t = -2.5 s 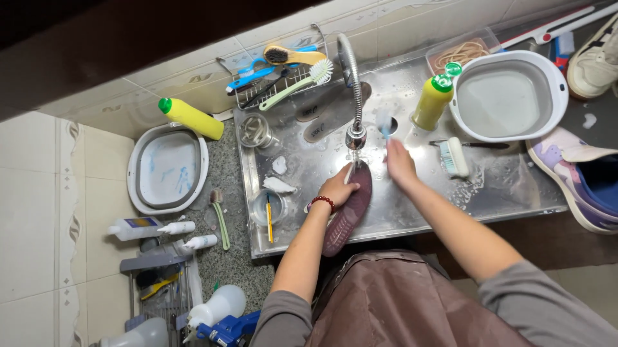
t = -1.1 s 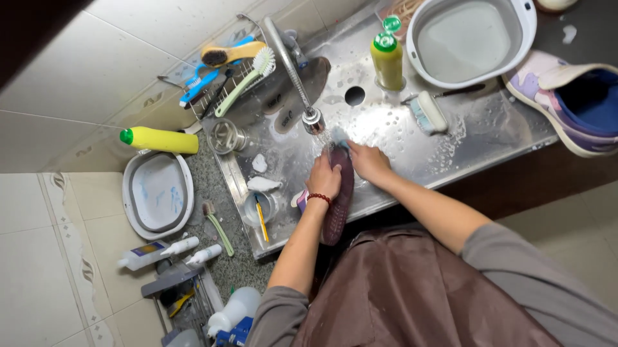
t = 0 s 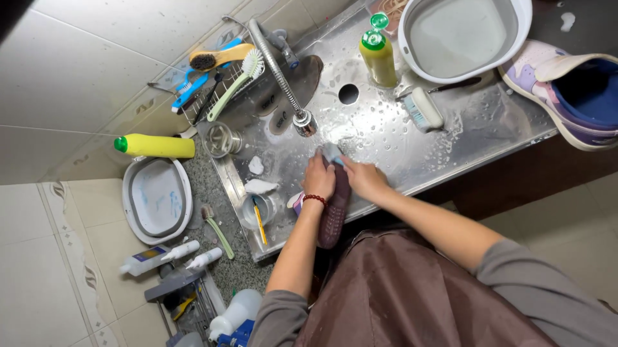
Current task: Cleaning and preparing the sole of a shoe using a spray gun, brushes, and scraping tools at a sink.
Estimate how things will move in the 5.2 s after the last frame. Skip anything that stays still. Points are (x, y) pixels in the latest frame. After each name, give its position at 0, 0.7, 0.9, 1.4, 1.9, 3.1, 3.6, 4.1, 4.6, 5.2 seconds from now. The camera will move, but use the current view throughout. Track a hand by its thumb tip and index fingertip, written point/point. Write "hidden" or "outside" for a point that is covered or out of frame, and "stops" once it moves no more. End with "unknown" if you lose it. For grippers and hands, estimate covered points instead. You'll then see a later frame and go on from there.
purple sneaker with maroon sole: (332, 202) (332, 201) (330, 203) (327, 198) (323, 204) (319, 201) (326, 186) (322, 202) (321, 206) (320, 199)
light blue long-handled brush: (336, 157) (334, 141) (344, 168) (357, 161) (342, 162) (354, 162) (349, 144) (325, 155) (319, 158) (346, 144)
left hand: (331, 166)/(318, 148) (332, 168)/(320, 150) (329, 167)/(317, 148) (324, 175)/(315, 151) (327, 169)/(318, 154) (317, 171)/(307, 148) (321, 151)/(311, 129) (302, 136)/(311, 134) (306, 142)/(312, 141) (303, 142)/(313, 141)
right hand: (345, 167)/(339, 156) (342, 151)/(339, 140) (355, 181)/(346, 168) (366, 170)/(364, 162) (349, 168)/(347, 163) (363, 173)/(361, 161) (357, 155)/(351, 138) (329, 168)/(327, 150) (326, 175)/(323, 158) (350, 162)/(348, 141)

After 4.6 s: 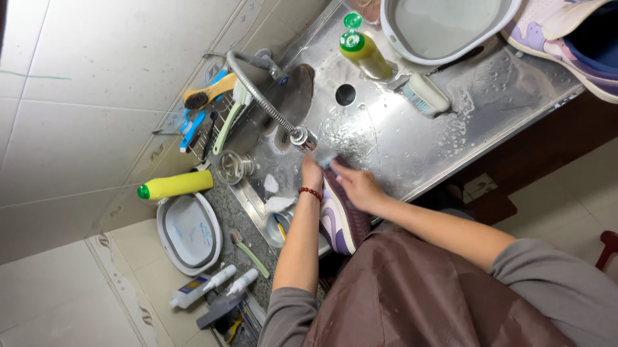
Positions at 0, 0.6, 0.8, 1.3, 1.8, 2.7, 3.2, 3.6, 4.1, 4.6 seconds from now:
purple sneaker with maroon sole: (343, 210) (341, 202) (342, 201) (343, 207) (341, 209) (341, 207) (342, 201) (340, 192) (342, 205) (341, 206)
light blue long-handled brush: (329, 163) (353, 144) (355, 160) (329, 158) (332, 170) (334, 154) (344, 150) (356, 149) (337, 162) (332, 163)
right hand: (340, 178)/(333, 162) (361, 160)/(354, 140) (367, 170)/(363, 148) (340, 164)/(333, 154) (343, 179)/(332, 165) (344, 163)/(338, 150) (351, 159)/(347, 148) (363, 158)/(361, 145) (347, 171)/(338, 157) (344, 173)/(334, 158)

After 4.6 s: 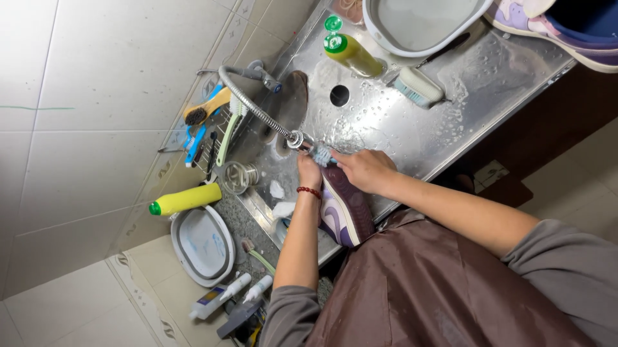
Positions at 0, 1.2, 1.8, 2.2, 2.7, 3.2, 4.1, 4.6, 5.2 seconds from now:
purple sneaker with maroon sole: (345, 202) (353, 189) (363, 188) (360, 181) (359, 193) (339, 184) (334, 179) stops
purple sneaker with maroon sole: (558, 24) (558, 24) (558, 24) (558, 24) (558, 24) (558, 24) outside (570, 32) (540, 51)
light blue long-handled brush: (329, 159) (353, 125) (302, 55) (287, 78) (241, 113) (237, 109) stops
chrome faucet lever: (256, 67) (256, 67) (256, 67) (256, 67) (279, 75) (296, 81) (296, 71) stops
left hand: (308, 149)/(318, 145) (319, 137)/(327, 135) (331, 139)/(335, 135) (323, 140)/(327, 136) (318, 152)/(318, 147) (295, 168)/(299, 155) (293, 163)/(295, 153) stops
right hand: (342, 167)/(331, 154) (355, 134)/(356, 119) (303, 61)/(300, 66) (302, 85)/(301, 76) (269, 97)/(254, 101) (314, 77)/(302, 67) outside outside (593, 20)/(567, 20)

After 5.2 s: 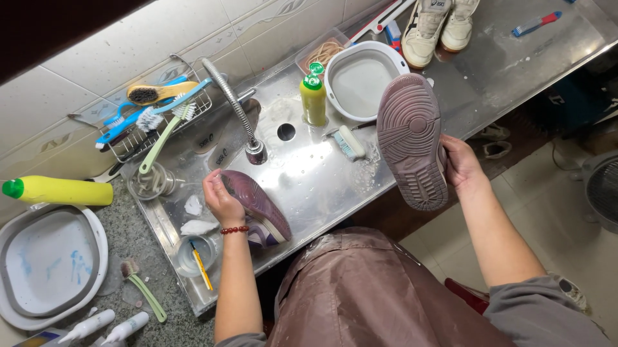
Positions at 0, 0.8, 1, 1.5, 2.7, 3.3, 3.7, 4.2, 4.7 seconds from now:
purple sneaker with maroon sole: (253, 206) (255, 214) (247, 209) (248, 215) (252, 207) (270, 229) (273, 229) (269, 224) (265, 223)
purple sneaker with maroon sole: (413, 142) (426, 139) (434, 132) (424, 136) (408, 118) stops
metal palette knife with dark handle: (359, 126) (359, 126) (359, 126) (359, 126) (359, 126) (354, 128) (342, 126) (279, 170) (277, 169)
white scrub brush with teal bristles: (349, 143) (349, 143) (349, 143) (349, 143) (346, 140) (340, 154) stops
left hand: (215, 179)/(220, 172) (224, 187)/(220, 179) (197, 204)/(198, 189) (184, 219)/(185, 201) (208, 182)/(212, 171) (246, 177)/(254, 176) (240, 178)/(256, 177) (236, 180)/(252, 176) (233, 181)/(245, 179)
right hand: (438, 135)/(426, 131) (452, 127)/(453, 126) (464, 129)/(465, 126) (439, 143)/(443, 140) (348, 148)/(353, 129) (364, 137)/(358, 124) (353, 142)/(354, 135) (296, 188)/(285, 180) (297, 188)/(283, 180)

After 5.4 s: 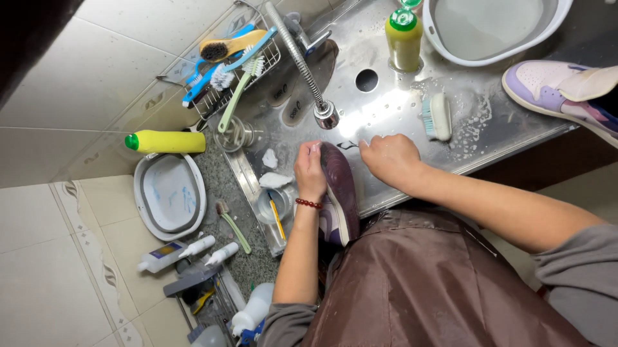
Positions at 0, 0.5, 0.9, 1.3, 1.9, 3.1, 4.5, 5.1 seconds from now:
metal palette knife with dark handle: (359, 146) (357, 156) (361, 147) (364, 146) (366, 148) (375, 150) (382, 158) (380, 153)
left hand: (313, 146)/(319, 143) (311, 147)/(318, 143) (313, 149)/(320, 143) (338, 178)/(328, 142) (337, 176)/(334, 144) (329, 172)/(330, 142) (337, 170)/(346, 146) (337, 171)/(347, 147)
right hand: (371, 146)/(371, 143) (371, 161)/(359, 155) (369, 151)/(359, 148) (368, 147)/(361, 144) (370, 150)/(362, 146) (384, 157)/(384, 155) (388, 156)/(388, 169) (387, 153)/(389, 162)

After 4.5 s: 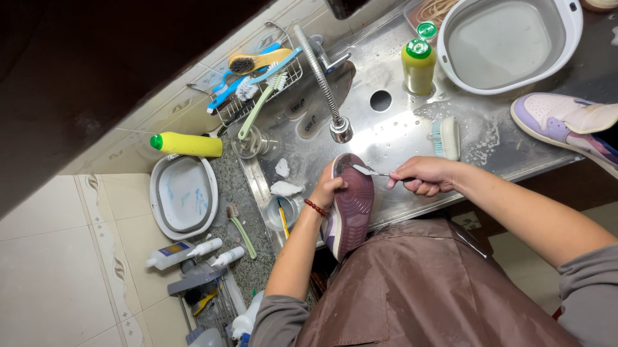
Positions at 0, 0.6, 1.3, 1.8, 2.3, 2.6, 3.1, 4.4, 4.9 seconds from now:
right hand: (392, 174)/(391, 187) (391, 171)/(393, 180) (388, 168)/(385, 181) (391, 171)/(397, 175) (392, 173)/(394, 179) (395, 171)/(394, 172) stops

